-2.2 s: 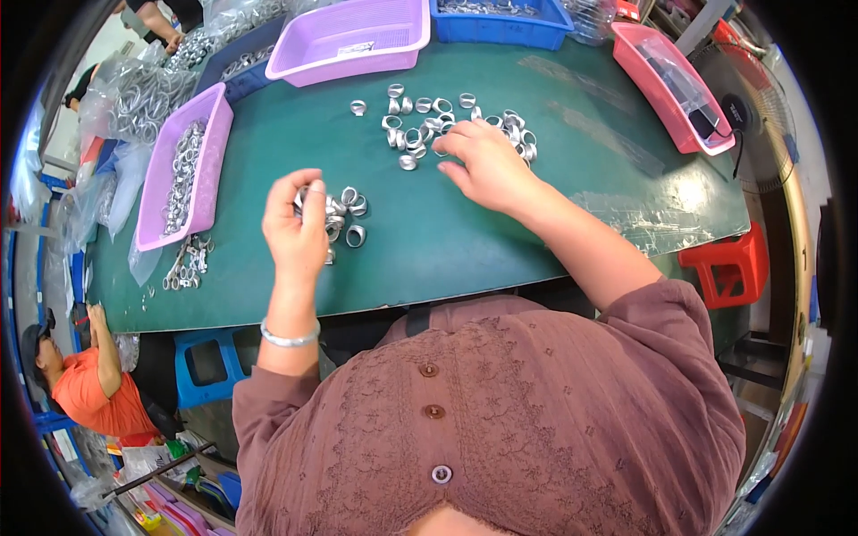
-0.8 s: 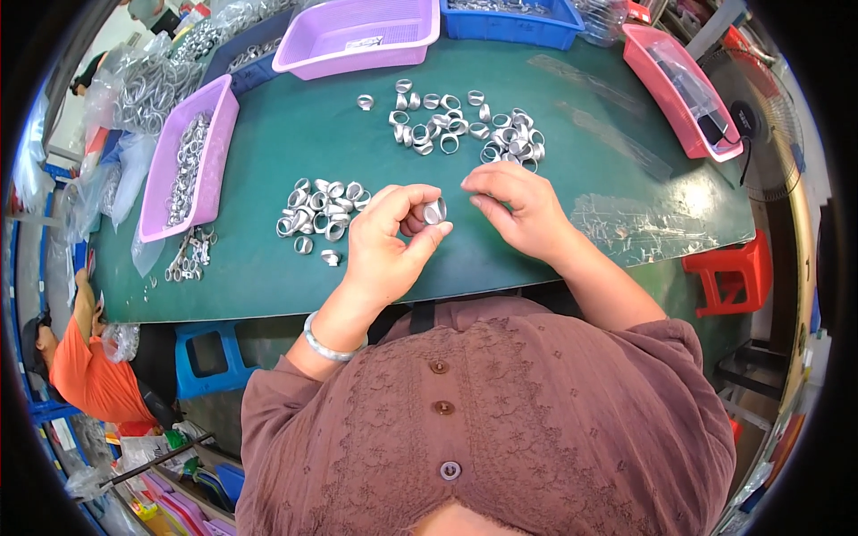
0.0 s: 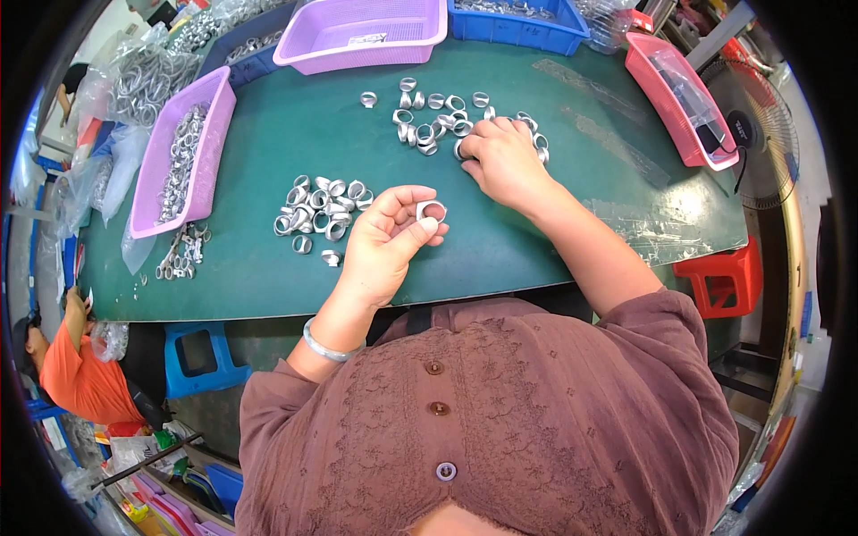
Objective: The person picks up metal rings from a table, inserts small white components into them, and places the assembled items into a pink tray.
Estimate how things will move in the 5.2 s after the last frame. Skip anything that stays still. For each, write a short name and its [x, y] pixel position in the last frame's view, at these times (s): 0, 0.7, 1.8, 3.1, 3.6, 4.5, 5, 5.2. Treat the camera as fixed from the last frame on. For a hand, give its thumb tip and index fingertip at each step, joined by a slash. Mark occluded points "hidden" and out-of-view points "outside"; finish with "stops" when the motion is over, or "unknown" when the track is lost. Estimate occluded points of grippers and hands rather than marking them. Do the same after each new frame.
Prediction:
silver metal ring: [430, 212] [416, 222] [411, 233] hidden hidden hidden hidden hidden
silver metal ring: [461, 150] [448, 172] [441, 209] hidden hidden hidden hidden hidden
silver metal ring: hidden hidden hidden [443, 179] [444, 210] [415, 218] hidden hidden
silver metal ring: hidden hidden hidden [429, 147] [429, 147] [428, 146] [434, 177] [433, 184]
bunch of silver rings: hidden hidden hidden [427, 237] [420, 227] [406, 235] [414, 234] [423, 237]
left hand: [432, 221]/[431, 195] [425, 217]/[432, 190] [450, 219]/[442, 191] [423, 197]/[450, 192] [456, 222]/[447, 190] [401, 212]/[428, 189] [409, 200]/[424, 198] [415, 192]/[434, 204]
right hand: [470, 165]/[468, 154] [457, 189]/[453, 147] [465, 218]/[458, 204] [460, 182]/[457, 175] [468, 217]/[460, 202] [444, 156]/[434, 141] [441, 182]/[436, 172] [441, 197]/[434, 172]

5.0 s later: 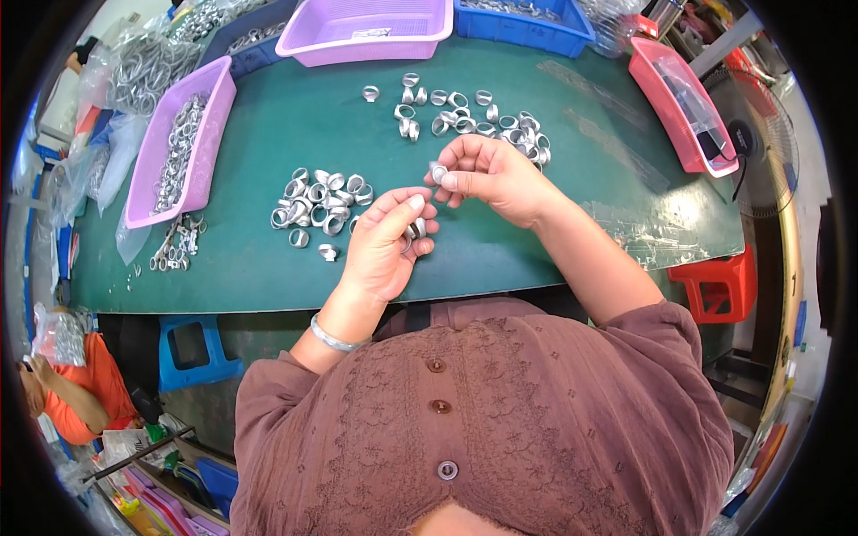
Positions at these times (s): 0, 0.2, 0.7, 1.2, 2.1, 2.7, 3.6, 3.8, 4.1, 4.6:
silver metal ring: [437, 173] [436, 180] [433, 198] [430, 202] hidden hidden hidden hidden hidden hidden
silver metal ring: [465, 125] [465, 125] [465, 125] [465, 125] [451, 135] [441, 143] [434, 205] [421, 196] [413, 208] hidden
silver metal ring: hidden hidden hidden hidden [443, 133] [443, 133] [443, 133] [443, 133] [440, 133] [442, 169]
left hand: [411, 196]/[425, 195] [417, 188]/[436, 201] [411, 184]/[440, 207] [412, 190]/[439, 204] [406, 201]/[422, 197] [406, 189]/[420, 175] [443, 221]/[440, 188] [408, 200]/[422, 176] [394, 211]/[423, 184] [416, 191]/[419, 197]
right hand: [444, 179]/[439, 169] [443, 194]/[437, 169] [447, 200]/[437, 189] [455, 203]/[446, 194] [453, 128]/[453, 120] [461, 162]/[452, 153] [483, 173]/[475, 158] [463, 144]/[463, 125] [442, 143]/[453, 127] [449, 178]/[445, 140]

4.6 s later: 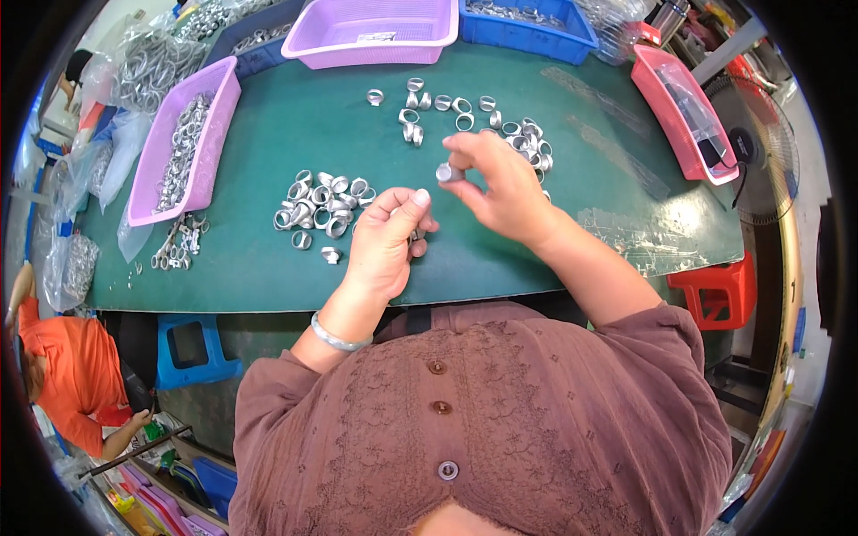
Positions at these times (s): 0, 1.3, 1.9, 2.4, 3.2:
silver metal ring: [446, 173] [425, 214] hidden hidden hidden
silver metal ring: hidden [473, 147] [479, 152] [477, 156] [475, 167]
bunch of silver rings: [414, 237] [418, 236] [395, 219] hidden hidden
left hand: [420, 194]/[423, 201] [410, 215]/[435, 190] [417, 211]/[424, 209] [335, 184]/[332, 178] [331, 186]/[329, 181]
right hand: [453, 182]/[450, 145] [483, 157]/[488, 139] [484, 156]/[485, 143] [484, 155]/[479, 147] [486, 162]/[479, 155]

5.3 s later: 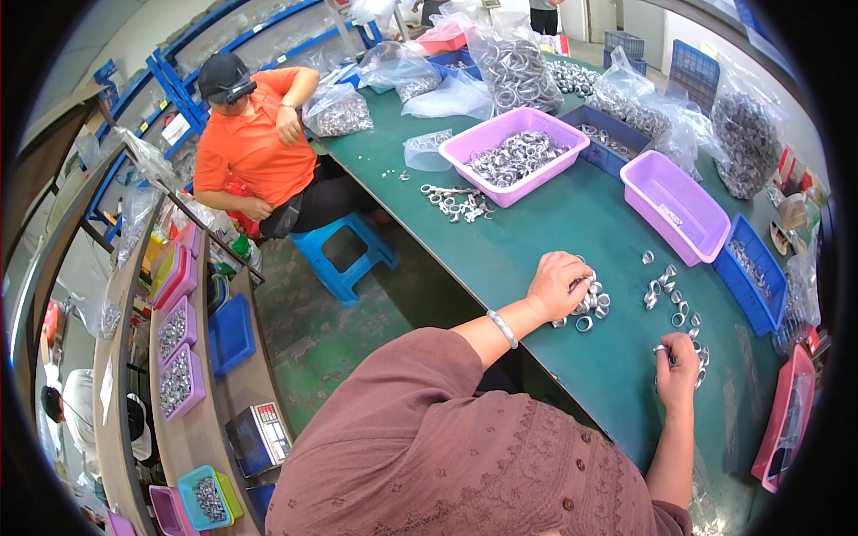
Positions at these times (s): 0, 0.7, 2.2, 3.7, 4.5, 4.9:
left hand: [585, 281]/[588, 274] [593, 284]/[598, 263] [643, 365]/[656, 348] [579, 369]/[596, 371] [497, 424]/[505, 416] [519, 419]/[515, 413]
right hand: [665, 353]/[666, 344] [665, 350]/[665, 339] [658, 366]/[661, 351] [700, 369]/[699, 366] [539, 449]/[533, 431] [542, 436]/[540, 425]

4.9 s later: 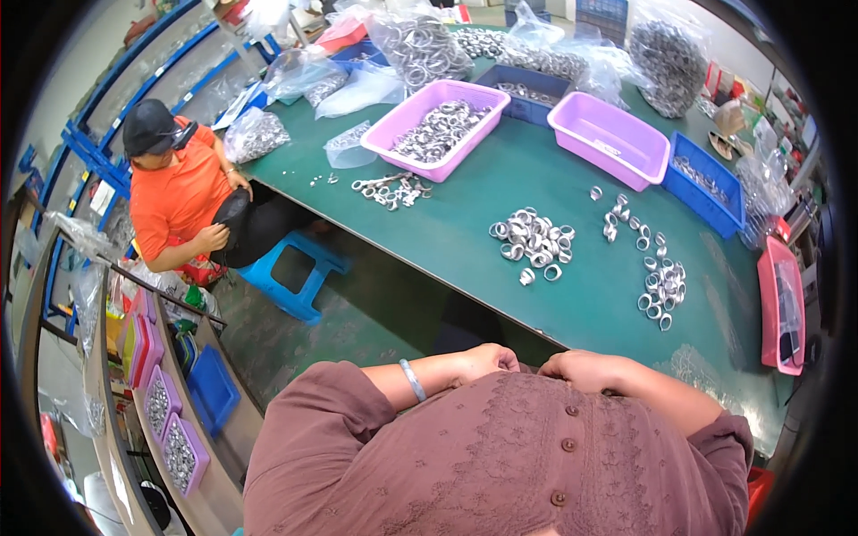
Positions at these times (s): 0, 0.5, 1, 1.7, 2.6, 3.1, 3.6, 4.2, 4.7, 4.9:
left hand: [519, 382]/[513, 378] [524, 390]/[529, 380] [525, 403]/[527, 386] [521, 406]/[528, 383] [204, 308]/[212, 280] unknown
right hand: [548, 392]/[542, 382] [546, 395]/[541, 378] [559, 408]/[555, 384] [551, 401]/[551, 381] [700, 443]/[690, 426] [635, 529]/[631, 526] [644, 517]/[646, 512] [638, 511]/[642, 505] [638, 515]/[642, 509] [637, 522]/[640, 517]

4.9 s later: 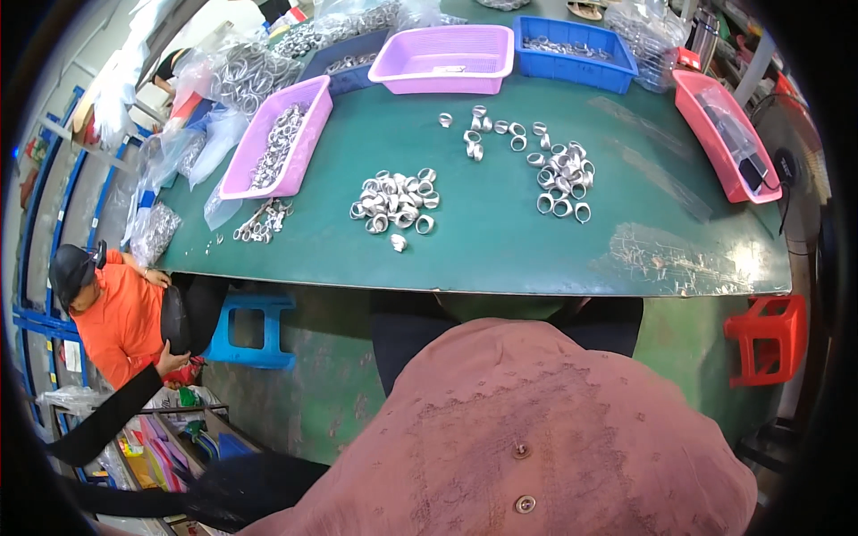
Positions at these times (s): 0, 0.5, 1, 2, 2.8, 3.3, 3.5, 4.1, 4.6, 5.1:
right hand: [676, 409]/[678, 402] [705, 370]/[702, 366] [659, 306]/[654, 275] [504, 343]/[504, 314] [504, 342]/[501, 307] [506, 317]/[519, 301] [526, 300]/[527, 300] [518, 315]/[524, 305] [502, 343]/[514, 320] [510, 352]/[505, 334]

